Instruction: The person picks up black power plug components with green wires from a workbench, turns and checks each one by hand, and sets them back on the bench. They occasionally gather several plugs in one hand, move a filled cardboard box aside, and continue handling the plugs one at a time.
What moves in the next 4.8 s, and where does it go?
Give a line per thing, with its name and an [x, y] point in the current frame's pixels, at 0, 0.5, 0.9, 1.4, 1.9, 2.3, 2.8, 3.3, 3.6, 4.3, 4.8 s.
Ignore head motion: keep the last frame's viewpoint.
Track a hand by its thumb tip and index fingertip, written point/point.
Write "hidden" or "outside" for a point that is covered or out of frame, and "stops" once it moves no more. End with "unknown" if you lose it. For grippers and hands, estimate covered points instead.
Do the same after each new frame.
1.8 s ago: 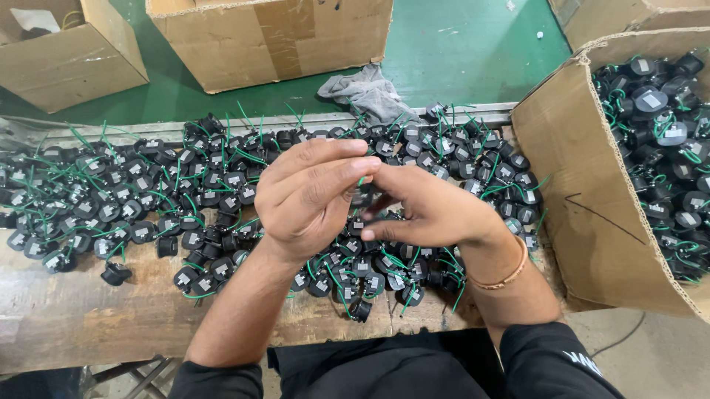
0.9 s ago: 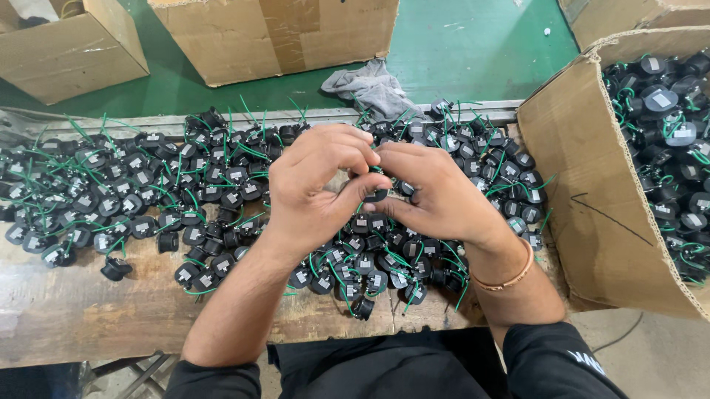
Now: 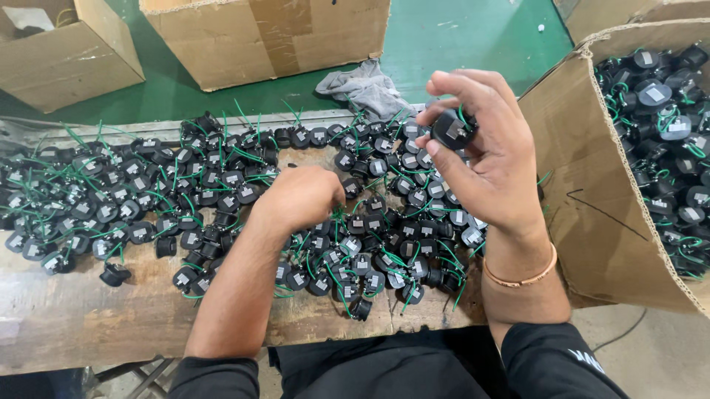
black plug with green wire: [453, 129] [444, 132] [384, 202] [404, 176] [392, 187] hidden hidden hidden hidden hidden [427, 147]
black plug with green wire: hidden hidden [352, 195] [376, 182] [363, 192] [404, 165] [407, 168] [417, 144] hidden hidden hidden
black plug with green wire: hidden hidden hidden hidden hidden hidden hidden hidden [360, 211] [364, 204] [454, 164]
left hand: [322, 209]/[336, 207] [340, 203]/[351, 198] [346, 171]/[362, 164] [368, 185]/[355, 162] [375, 180]/[337, 169] [329, 217]/[339, 196] [327, 213]/[331, 208] [320, 175]/[342, 169] [346, 178]/[365, 172] [373, 193]/[350, 177] [354, 187]/[335, 172]
right hand: [428, 144]/[437, 84] [416, 150]/[417, 96] [372, 231]/[353, 170] [368, 210]/[369, 166] [355, 202]/[358, 168] [375, 186]/[392, 152] [382, 184]/[394, 151] [391, 161]/[383, 121] [357, 239]/[334, 186] [360, 215]/[351, 183] [398, 183]/[433, 154]

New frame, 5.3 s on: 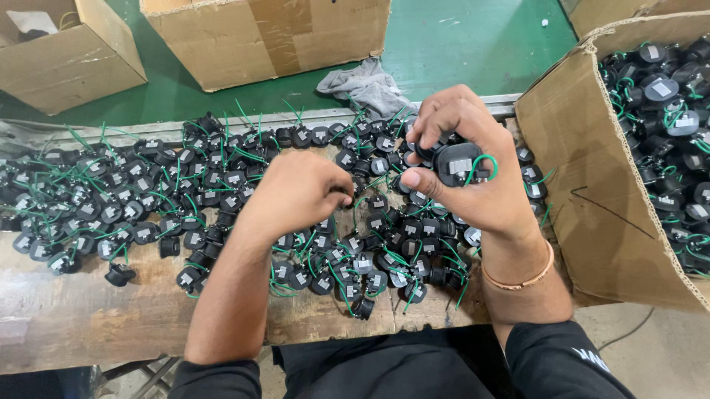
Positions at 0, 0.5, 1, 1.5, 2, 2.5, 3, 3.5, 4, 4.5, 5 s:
black plug with green wire: [427, 147] hidden hidden hidden hidden [439, 120] [455, 113] [460, 112] hidden hidden hidden
black plug with green wire: [448, 142] hidden hidden hidden [392, 151] [433, 128] [479, 101] [484, 101] hidden hidden hidden
black plug with green wire: [458, 164] [388, 206] [390, 205] [403, 187] [392, 198] [501, 137] [529, 122] [535, 120] [404, 148] [428, 161] [420, 177]
black plug with green wire: hidden [340, 202] [353, 208] [365, 188] [360, 188] [470, 117] [506, 93] [513, 90] [375, 136] [398, 135] [391, 152]
black plug with green wire: hidden hidden hidden hidden hidden hidden hidden [327, 167] [352, 184] [369, 170] [344, 164]
left hand: [342, 197]/[347, 194] [337, 173]/[345, 165] [349, 188]/[357, 183] [347, 179]/[344, 164] [367, 181]/[339, 165] [354, 191]/[359, 175] [351, 205]/[362, 198] [333, 173]/[337, 165] [346, 168]/[340, 178] [355, 172]/[358, 155] [342, 157]/[328, 147]
right hand: [396, 180]/[427, 151] [354, 237]/[342, 180] [358, 228]/[341, 184] [368, 214]/[360, 167] [369, 204]/[360, 165] [444, 148]/[462, 103] [501, 115]/[503, 77] [508, 108]/[504, 76] [384, 151]/[371, 115] [377, 178]/[387, 116] [367, 180]/[380, 135]

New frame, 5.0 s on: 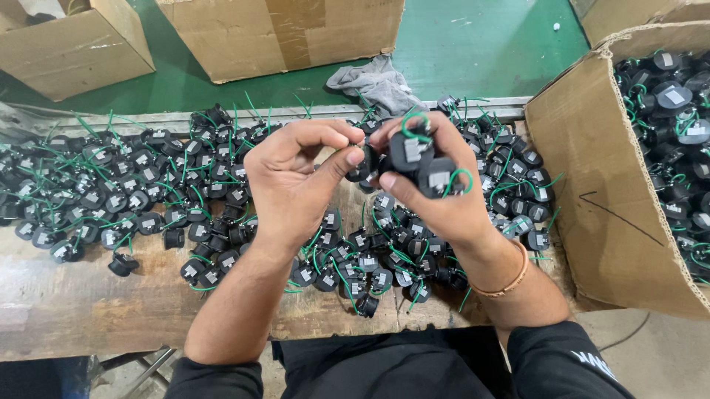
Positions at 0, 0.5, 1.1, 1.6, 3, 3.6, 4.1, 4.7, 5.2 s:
black plug with green wire: hidden [392, 199] [486, 142] [496, 136] hidden hidden hidden hidden hidden
black plug with green wire: [437, 177] [442, 160] [559, 117] [570, 108] [442, 157] [489, 149] hidden hidden hidden
black plug with green wire: [409, 151] [406, 139] [542, 78] [560, 75] [436, 120] [488, 106] hidden hidden hidden
black plug with green wire: [361, 162] [380, 181] [502, 104] [518, 96] [392, 124] [441, 109] hidden hidden hidden
black plug with green wire: hidden hidden hidden hidden [377, 163] [412, 149] outside outside outside
left hand: [358, 154]/[345, 143] [368, 165]/[364, 153] [370, 189]/[379, 184] [349, 191]/[353, 180] [361, 170]/[357, 144] [352, 165]/[321, 140] [380, 162]/[361, 135] [384, 155]/[375, 124] [383, 193]/[389, 141]
right hand: [383, 178]/[399, 133] [401, 170]/[390, 119] [546, 104]/[524, 83] [568, 94]/[546, 77] [399, 175]/[416, 105] [442, 157]/[474, 87] outside outside outside

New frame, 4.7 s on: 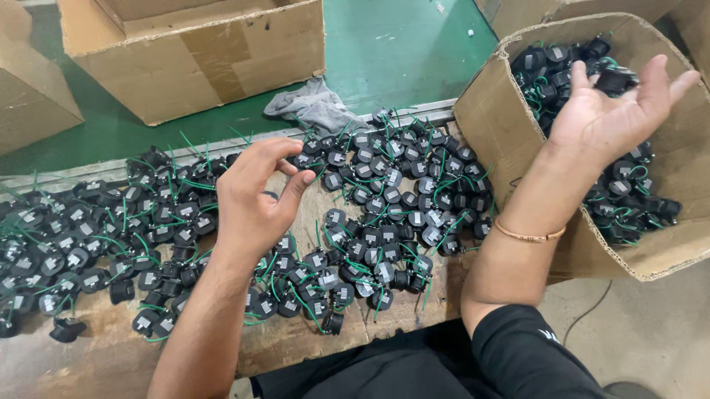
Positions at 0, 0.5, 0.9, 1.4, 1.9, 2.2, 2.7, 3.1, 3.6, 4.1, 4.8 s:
black plug with green wire: [614, 82] [647, 74] hidden hidden hidden hidden hidden hidden hidden hidden hidden
black plug with green wire: hidden hidden hidden [318, 184] [294, 191] [289, 233] [312, 191] [302, 207] [353, 160] [331, 176] [331, 194]
black plug with green wire: hidden hidden hidden hidden hidden hidden hidden hidden hidden [287, 157] [305, 199]
left hand: [313, 175]/[297, 148] [331, 208]/[328, 159] [307, 191]/[312, 184] [294, 181]/[296, 170] [288, 190]/[266, 181] [290, 191]/[265, 185] [302, 197]/[283, 176] [308, 194]/[294, 168] [302, 212]/[311, 202] [274, 172]/[282, 163] [293, 187]/[285, 174]
right hand: [665, 70]/[699, 72] [685, 74]/[690, 58] [698, 82]/[698, 48] [360, 192]/[344, 110] [299, 216]/[286, 175] [304, 254]/[279, 213] [312, 218]/[299, 177] [309, 219]/[291, 180] [334, 171]/[326, 135] [313, 204]/[289, 138] [301, 232]/[295, 189]

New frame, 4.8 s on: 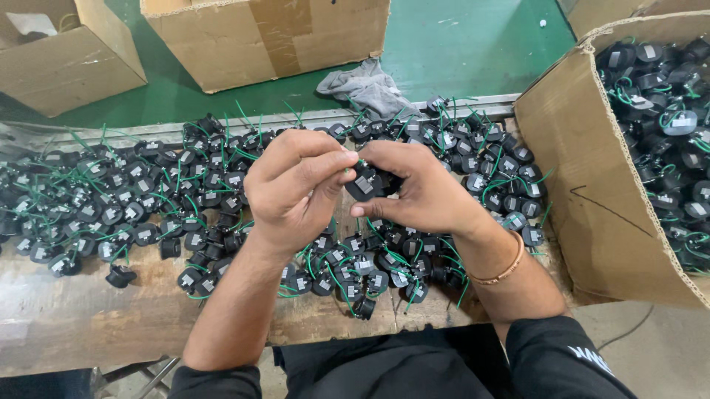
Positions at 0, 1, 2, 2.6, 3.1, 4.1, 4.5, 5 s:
black plug with green wire: [388, 181] [416, 160] hidden hidden hidden hidden [415, 138] hidden
black plug with green wire: [364, 183] [391, 166] [401, 157] [375, 185] [394, 159] [422, 130] [437, 115] [360, 175]
black plug with green wire: hidden [311, 190] [348, 162] [350, 189] [367, 167] [408, 158] [477, 124] [388, 186]
black plug with green wire: hidden hidden hidden hidden hidden [314, 174] [327, 156] [338, 176]
left hand: [356, 169]/[352, 155] [302, 218]/[315, 189] [336, 154]/[343, 150] [350, 155]/[348, 151] [360, 169]/[349, 153] [293, 183]/[282, 169] [319, 152]/[310, 149] [327, 161]/[321, 158]
right hand: [353, 216]/[353, 171] [368, 194]/[381, 155] [379, 179]/[389, 145] [356, 210]/[342, 161] [363, 196]/[361, 147] [385, 187]/[403, 151] [466, 141]/[460, 117] [354, 211]/[339, 161]

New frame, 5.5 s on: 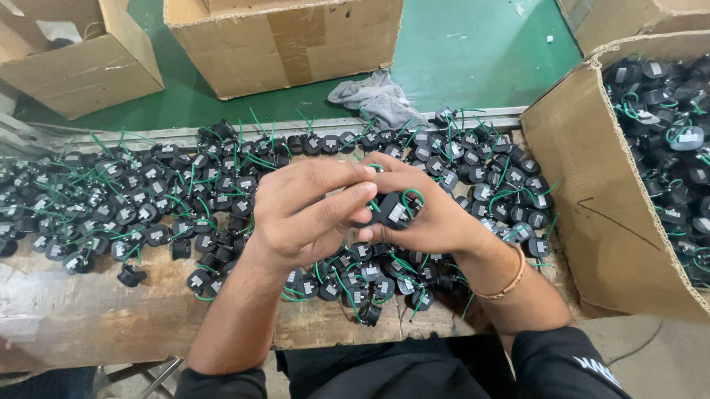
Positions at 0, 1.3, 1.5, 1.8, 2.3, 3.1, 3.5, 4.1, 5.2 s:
black plug with green wire: [364, 215] outside outside outside hidden hidden hidden hidden hidden
left hand: [368, 204]/[365, 187] [379, 186]/[361, 171] [390, 189]/[377, 175] [381, 179]/[372, 163] [358, 165]/[350, 149] [389, 263]/[414, 150] [397, 265]/[392, 193] [401, 268]/[390, 221] [395, 294]/[395, 184]
right hand: [365, 241]/[355, 186] outside outside outside outside [354, 306]/[325, 208] [361, 334]/[316, 244] [340, 317]/[312, 261] [427, 278]/[387, 181]

